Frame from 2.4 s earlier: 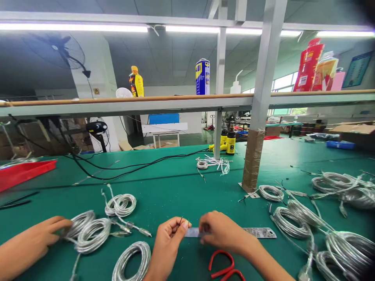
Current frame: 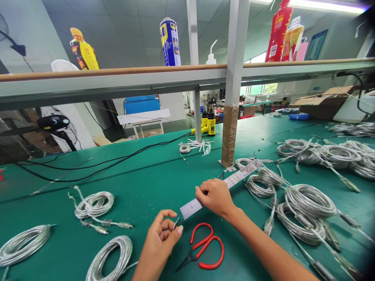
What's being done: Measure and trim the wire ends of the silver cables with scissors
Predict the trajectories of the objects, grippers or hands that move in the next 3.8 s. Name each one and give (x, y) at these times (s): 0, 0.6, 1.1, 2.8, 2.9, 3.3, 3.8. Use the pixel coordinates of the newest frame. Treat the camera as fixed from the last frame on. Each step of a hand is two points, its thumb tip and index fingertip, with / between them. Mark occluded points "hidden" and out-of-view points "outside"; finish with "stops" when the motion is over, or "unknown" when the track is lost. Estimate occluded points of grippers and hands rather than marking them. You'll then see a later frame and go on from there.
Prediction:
steel ruler: (220, 187) (219, 188) (219, 190) (206, 205) stops
coiled silver cable: (110, 261) (110, 261) (110, 261) (74, 225) (74, 225) (71, 227) (67, 229)
left hand: (183, 223)/(178, 218) (186, 225)/(191, 235) (187, 227)/(192, 245) (127, 162)/(116, 150) (135, 164)/(124, 151) unknown
right hand: (197, 187)/(204, 199) (196, 188)/(203, 200) (195, 190)/(203, 203) (183, 212)/(186, 212) stops

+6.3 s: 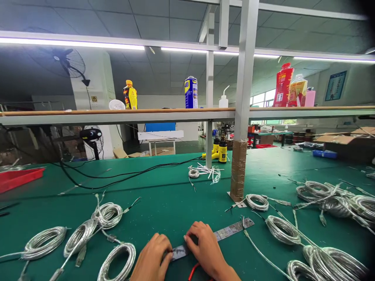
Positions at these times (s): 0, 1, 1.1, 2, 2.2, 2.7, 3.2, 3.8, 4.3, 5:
coiled silver cable: (117, 264) (124, 260) (125, 261) (127, 263) stops
left hand: (169, 251)/(173, 256) (176, 236)/(177, 246) (177, 238)/(177, 248) (172, 232)/(177, 236) (172, 231)/(175, 237) (172, 231)/(175, 237) (175, 235)/(178, 237) (178, 237)/(182, 240) (178, 235)/(180, 238) (178, 235)/(178, 242)
right hand: (188, 235)/(187, 240) (175, 235)/(175, 238) (175, 235)/(176, 239) (179, 227)/(176, 233) (166, 240)/(164, 248) (166, 243)/(166, 250) (177, 234)/(172, 236) (178, 232)/(177, 239) (178, 231)/(178, 235) (176, 229)/(174, 236)

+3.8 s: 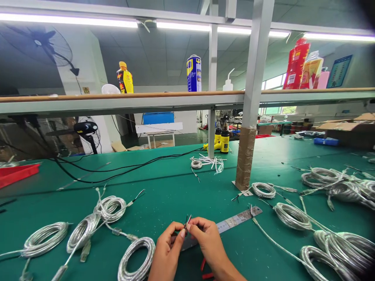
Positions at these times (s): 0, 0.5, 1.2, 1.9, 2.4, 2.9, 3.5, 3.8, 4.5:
left hand: (188, 229)/(192, 232) (187, 227)/(189, 230) (187, 227)/(188, 235) (184, 224)/(185, 235) (188, 228)/(188, 236) (191, 231)/(191, 240) (185, 231)/(185, 244) (182, 228)/(183, 240) (187, 226)/(186, 240)

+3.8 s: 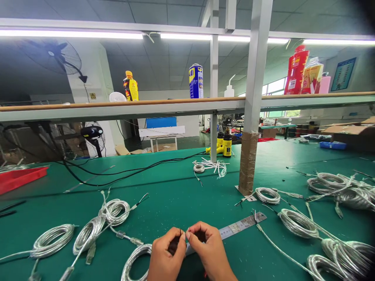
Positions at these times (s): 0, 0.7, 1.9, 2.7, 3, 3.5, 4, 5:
steel ruler: (224, 233) (224, 233) (224, 232) (240, 217) (239, 216) (240, 216) (240, 221) (229, 230)
left hand: (185, 232)/(186, 245) (190, 231)/(189, 245) (190, 230)/(192, 240) (197, 241)/(196, 253) (200, 244)/(199, 257) (201, 246)/(201, 260) (199, 241)/(198, 254) (188, 229)/(191, 235)
right hand: (186, 233)/(188, 239) (187, 228)/(185, 232) (199, 248)/(198, 239) (205, 215)/(213, 232) (205, 214)/(215, 232) (205, 217)/(216, 234) (204, 216)/(214, 233) (189, 225)/(187, 232)

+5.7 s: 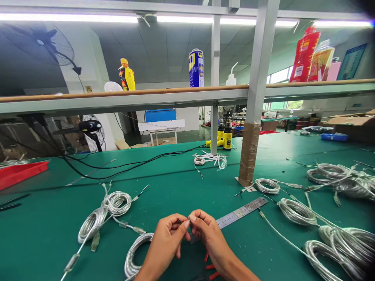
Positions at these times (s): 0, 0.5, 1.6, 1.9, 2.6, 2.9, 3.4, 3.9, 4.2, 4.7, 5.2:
red-handled scissors: (211, 269) (211, 269) (196, 228) (200, 227) (201, 232) (201, 231) (201, 230) (208, 219) (207, 218) (204, 221) (206, 217)
left hand: (190, 219)/(193, 227) (190, 219)/(190, 227) (183, 211)/(184, 217) (183, 212)/(184, 217) (182, 214)/(183, 221) (182, 214)/(182, 221) (184, 214)/(185, 220) (189, 218)/(188, 226) (190, 217)/(191, 225) (195, 226)/(195, 232) (187, 217)/(190, 227)
right hand: (191, 215)/(191, 222) (195, 207)/(194, 215) (193, 224)/(195, 231) (189, 228)/(202, 231) (189, 229)/(206, 234) (188, 230)/(207, 234) (188, 226)/(208, 232) (196, 213)/(208, 219) (195, 215)/(201, 220) (190, 221)/(192, 225) (194, 212)/(192, 216)

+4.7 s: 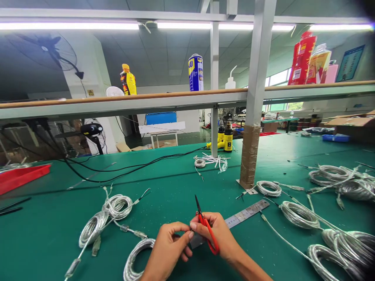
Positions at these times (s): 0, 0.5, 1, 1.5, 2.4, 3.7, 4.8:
steel ruler: (231, 222) (231, 222) (231, 222) (231, 222) (231, 222) (231, 222) (240, 217)
red-handled scissors: (204, 225) (207, 220) (204, 224) (203, 231) (202, 235) (218, 268) (221, 273)
left hand: (196, 229)/(197, 236) (188, 220)/(191, 231) (191, 224)/(197, 228) (186, 219)/(189, 224) (187, 221)/(189, 231) (181, 215)/(183, 224) (199, 240)/(201, 252)
right hand: (191, 225)/(193, 229) (195, 216)/(193, 220) (190, 224)/(192, 227) (191, 227)/(203, 232) (190, 232)/(205, 238) (219, 266)/(220, 268) (206, 207)/(218, 225)

